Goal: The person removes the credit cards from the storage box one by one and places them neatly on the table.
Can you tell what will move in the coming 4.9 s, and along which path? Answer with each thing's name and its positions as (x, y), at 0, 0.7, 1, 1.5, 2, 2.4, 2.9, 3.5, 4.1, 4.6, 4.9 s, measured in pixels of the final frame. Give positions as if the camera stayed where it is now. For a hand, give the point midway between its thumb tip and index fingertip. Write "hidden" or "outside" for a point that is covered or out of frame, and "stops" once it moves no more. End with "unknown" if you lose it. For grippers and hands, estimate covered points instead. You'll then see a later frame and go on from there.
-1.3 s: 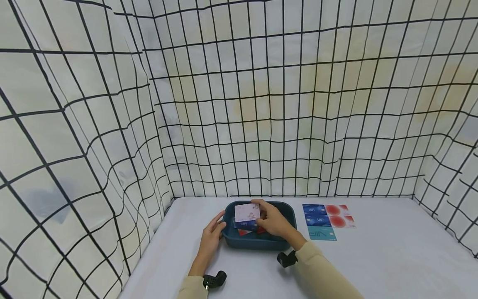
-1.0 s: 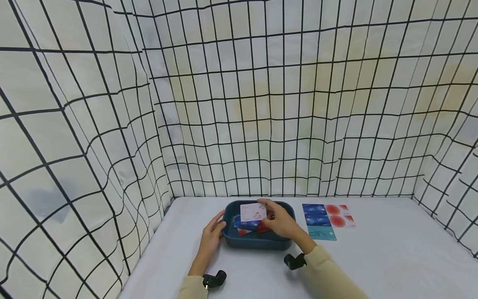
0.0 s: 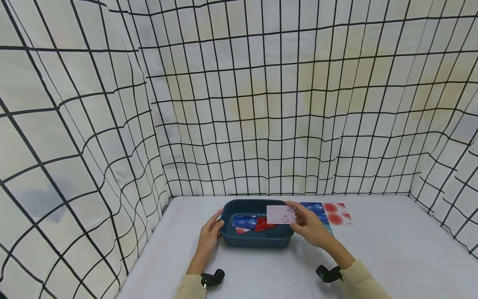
pale pink floral card: (281, 214) (303, 214) (314, 209) (322, 209) (328, 211) (334, 215) (339, 220) (346, 227) (348, 231) stops
right hand: (278, 212) (299, 213) (311, 208) (318, 208) (324, 209) (329, 213) (335, 220) (342, 225) (342, 228) stops

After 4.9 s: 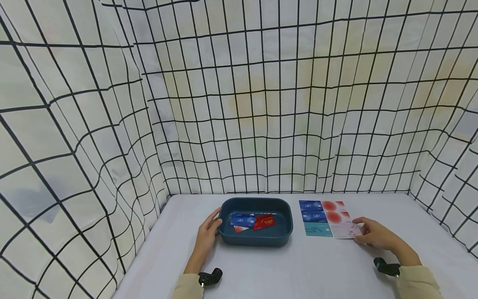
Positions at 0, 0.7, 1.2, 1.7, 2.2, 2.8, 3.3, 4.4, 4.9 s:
right hand: (342, 229) (342, 229) (342, 230) (342, 230) (342, 229) (342, 227) (334, 217) (265, 213) (248, 213)

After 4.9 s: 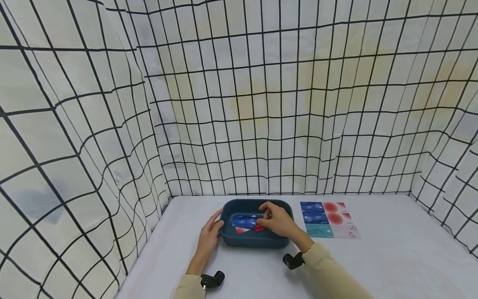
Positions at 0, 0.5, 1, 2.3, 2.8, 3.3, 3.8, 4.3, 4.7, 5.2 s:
blue VIP card: (244, 221) (244, 221) (244, 220) (245, 220) (246, 219) (246, 217) (246, 216) (244, 214) (243, 211) (250, 207)
right hand: (249, 214) (240, 216) (241, 218) (242, 220) (243, 217) (243, 214) (242, 212) (241, 211) (241, 208) (249, 204)

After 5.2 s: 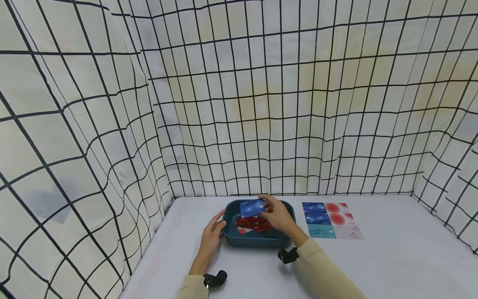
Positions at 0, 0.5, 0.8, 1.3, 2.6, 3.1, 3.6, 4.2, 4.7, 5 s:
blue VIP card: (252, 208) (263, 209) (270, 210) (280, 214) (314, 224) (323, 228) (325, 239) (325, 242) stops
right hand: (251, 204) (262, 204) (269, 206) (279, 210) (312, 222) (320, 226) (323, 236) (322, 241) stops

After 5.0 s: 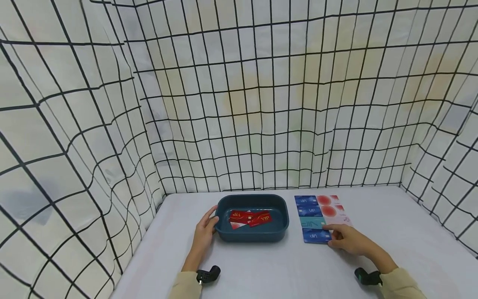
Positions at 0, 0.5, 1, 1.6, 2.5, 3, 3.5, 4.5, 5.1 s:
right hand: (314, 236) (314, 236) (315, 237) (316, 238) (316, 235) (311, 220) (287, 216) (242, 208) (238, 208)

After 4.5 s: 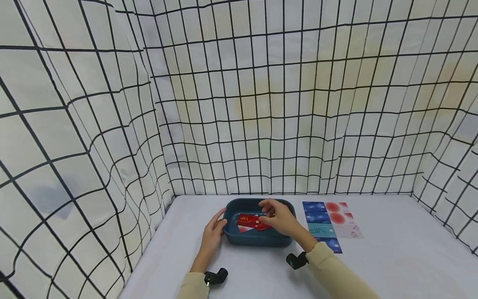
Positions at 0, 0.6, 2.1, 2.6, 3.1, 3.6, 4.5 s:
red VIP card: (249, 221) (249, 221) (249, 220) (249, 220) (250, 218) (249, 216) (251, 210)
right hand: (250, 211) (246, 212) (247, 222) (248, 220) (247, 216) (247, 213) (248, 206)

